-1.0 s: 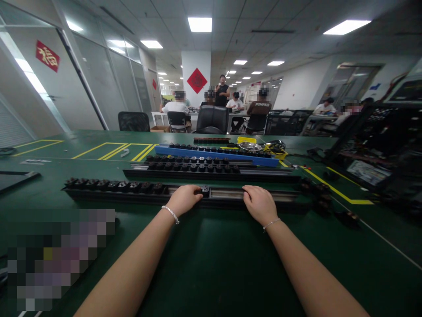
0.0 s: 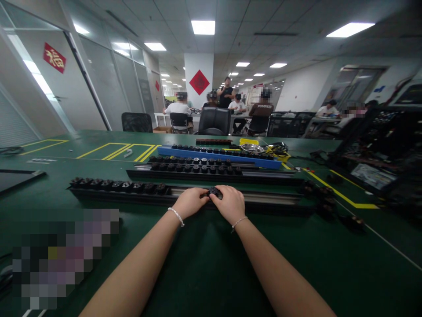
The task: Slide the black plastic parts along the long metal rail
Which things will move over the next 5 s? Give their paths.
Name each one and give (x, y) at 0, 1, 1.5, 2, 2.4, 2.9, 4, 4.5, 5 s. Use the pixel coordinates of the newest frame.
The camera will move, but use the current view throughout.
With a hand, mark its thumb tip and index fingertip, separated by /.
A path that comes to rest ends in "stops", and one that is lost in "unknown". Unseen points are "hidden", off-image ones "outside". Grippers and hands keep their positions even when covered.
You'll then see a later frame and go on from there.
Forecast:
small black plastic part: (214, 192) (219, 192) (225, 192) (228, 193) (230, 193) (234, 194) (240, 194) (242, 193) (246, 194)
right hand: (212, 194)/(215, 189) (216, 193)/(219, 190) (222, 193)/(224, 192) (224, 193)/(226, 193) (227, 193)/(228, 193) (230, 194)/(231, 194) (237, 194)/(238, 193) (239, 194)/(239, 193) (243, 194)/(243, 194)

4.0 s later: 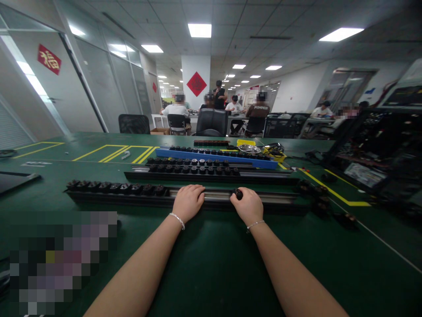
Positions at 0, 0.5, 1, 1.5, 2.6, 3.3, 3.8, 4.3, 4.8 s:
small black plastic part: (238, 194) (240, 193) (244, 194) (248, 194) (253, 195) (255, 195) (257, 195) (260, 196) (263, 195)
right hand: (235, 194)/(236, 193) (237, 194)/(237, 194) (241, 194)/(241, 194) (245, 195)/(246, 193) (250, 195)/(250, 195) (252, 195)/(252, 195) (254, 195)/(254, 194) (256, 195)/(256, 193) (259, 196)/(259, 193)

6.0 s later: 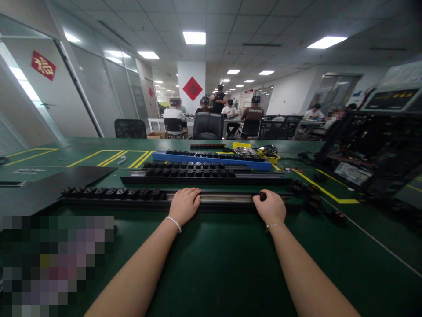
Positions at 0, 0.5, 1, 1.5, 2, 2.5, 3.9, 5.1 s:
small black plastic part: (262, 196) (266, 196) (270, 197) (272, 197) (273, 196) (276, 196) (286, 197) (293, 197)
right hand: (259, 196)/(259, 194) (262, 196)/(263, 193) (265, 196)/(266, 194) (267, 196)/(268, 193) (269, 196)/(270, 193) (271, 196)/(272, 193) (280, 196)/(282, 194) (286, 196)/(289, 195)

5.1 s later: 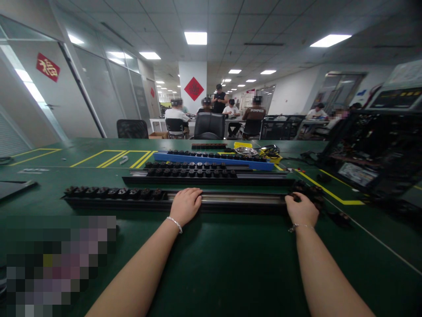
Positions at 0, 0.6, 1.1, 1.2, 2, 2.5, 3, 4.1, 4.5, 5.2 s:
small black plastic part: (296, 198) (301, 199) (304, 199) (305, 199) (314, 199) (320, 199) (319, 199) hidden hidden hidden
small black plastic part: (164, 195) (164, 195) (164, 195) (164, 195) (164, 195) (164, 195) hidden (162, 193) (167, 193) (172, 193)
left hand: (201, 196)/(203, 192) (201, 196)/(203, 192) (201, 196)/(203, 192) (201, 196)/(203, 192) (201, 196)/(203, 192) (201, 196)/(203, 192) (180, 188)/(177, 189) (165, 194)/(158, 196) (171, 195)/(164, 197) (174, 197)/(168, 193)
right hand: (289, 197)/(291, 195) (293, 198)/(296, 195) (297, 198)/(300, 195) (296, 197)/(299, 194) (305, 198)/(307, 195) (312, 199)/(316, 195) (313, 199)/(315, 194) (251, 200)/(245, 194) stops

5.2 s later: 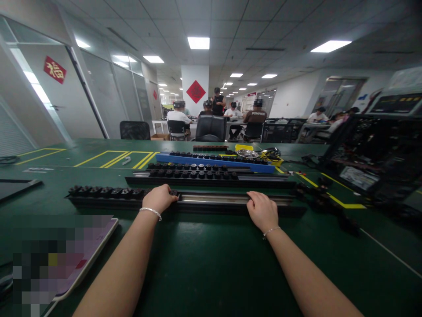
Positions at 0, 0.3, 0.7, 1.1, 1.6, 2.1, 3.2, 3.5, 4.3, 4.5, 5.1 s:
small black plastic part: (174, 194) (176, 195) (180, 194) (184, 194) (188, 194) (194, 194) (201, 196) (203, 196) (208, 197) stops
left hand: (176, 197)/(170, 194) (178, 197)/(171, 194) (183, 198)/(176, 195) (187, 198)/(180, 195) (190, 198)/(184, 195) (195, 198)/(189, 195) (201, 199)/(197, 196) (202, 199)/(199, 195) (202, 199)/(204, 194) (203, 199)/(204, 194) (203, 200)/(206, 198)

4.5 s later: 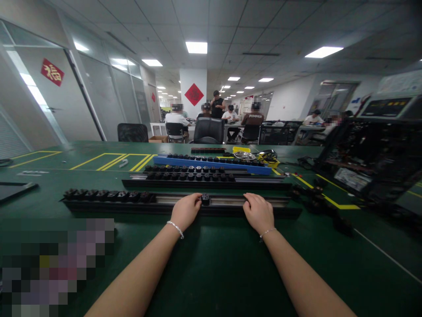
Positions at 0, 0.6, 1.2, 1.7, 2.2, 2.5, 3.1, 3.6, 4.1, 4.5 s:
small black plastic part: (206, 199) (208, 199) (209, 200) (213, 200) (216, 198) (218, 198) (220, 200) (223, 200) (229, 199) (233, 200)
left hand: (200, 201)/(201, 196) (200, 202)/(203, 200) (202, 204)/(205, 201) (205, 207)/(208, 201) (206, 211)/(210, 201) (206, 212)/(211, 201) stops
right hand: (248, 202)/(243, 196) (247, 202)/(243, 196) (247, 201)/(243, 196) (238, 201)/(237, 196) (221, 202)/(223, 195) (216, 200)/(219, 195) (218, 201)/(219, 197) (222, 200)/(223, 197) (227, 201)/(228, 198) (231, 200)/(231, 199)

